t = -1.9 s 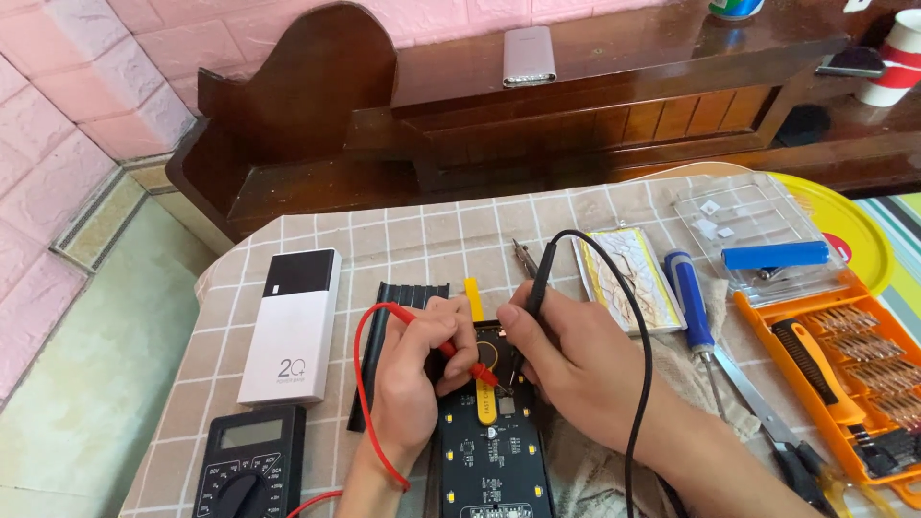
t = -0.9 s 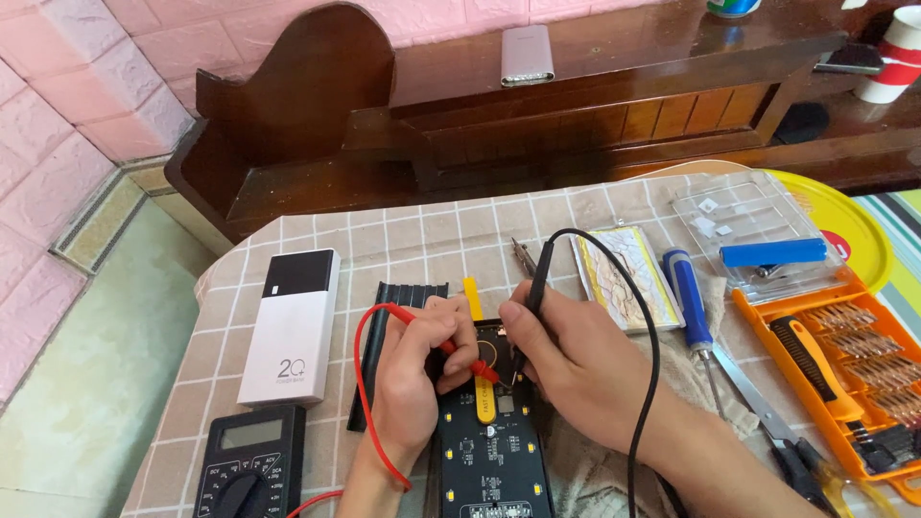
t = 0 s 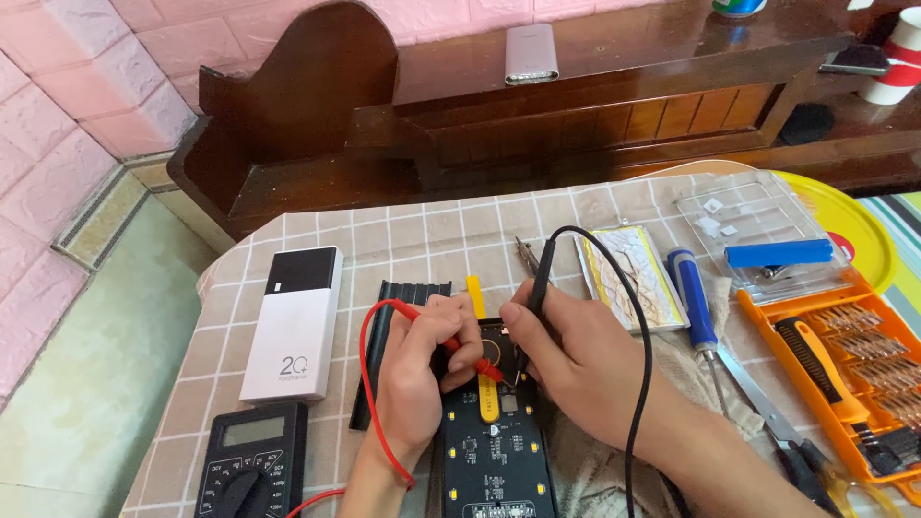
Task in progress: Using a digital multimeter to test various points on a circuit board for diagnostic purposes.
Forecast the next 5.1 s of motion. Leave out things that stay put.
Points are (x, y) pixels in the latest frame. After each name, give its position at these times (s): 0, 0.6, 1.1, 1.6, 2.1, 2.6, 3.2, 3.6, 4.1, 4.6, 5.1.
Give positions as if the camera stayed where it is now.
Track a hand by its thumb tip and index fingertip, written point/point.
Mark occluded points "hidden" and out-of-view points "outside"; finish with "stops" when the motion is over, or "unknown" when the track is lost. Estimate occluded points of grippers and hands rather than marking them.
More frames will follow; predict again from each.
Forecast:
red multimeter probe: (450, 342) (447, 344) (448, 342) (448, 340) (420, 345) (454, 372) (458, 365) stops
black multimeter probe: (535, 299) (538, 300) (533, 303) (557, 300) (529, 317) (529, 314) (525, 315) stops
left hand: (459, 314)/(452, 365) (454, 309)/(449, 366) (454, 315)/(449, 368) (452, 312)/(446, 368) (423, 315)/(409, 383) (473, 349)/(453, 411) (478, 346)/(454, 408) (476, 341)/(455, 406) (475, 342)/(451, 402) (473, 341)/(452, 403) (478, 347)/(454, 406)
right hand: (508, 309)/(516, 340) (510, 306)/(517, 342) (504, 315)/(514, 345) (518, 307)/(528, 347) (495, 329)/(512, 363) (498, 321)/(516, 362) (495, 326)/(513, 368) (493, 328)/(500, 364) stops

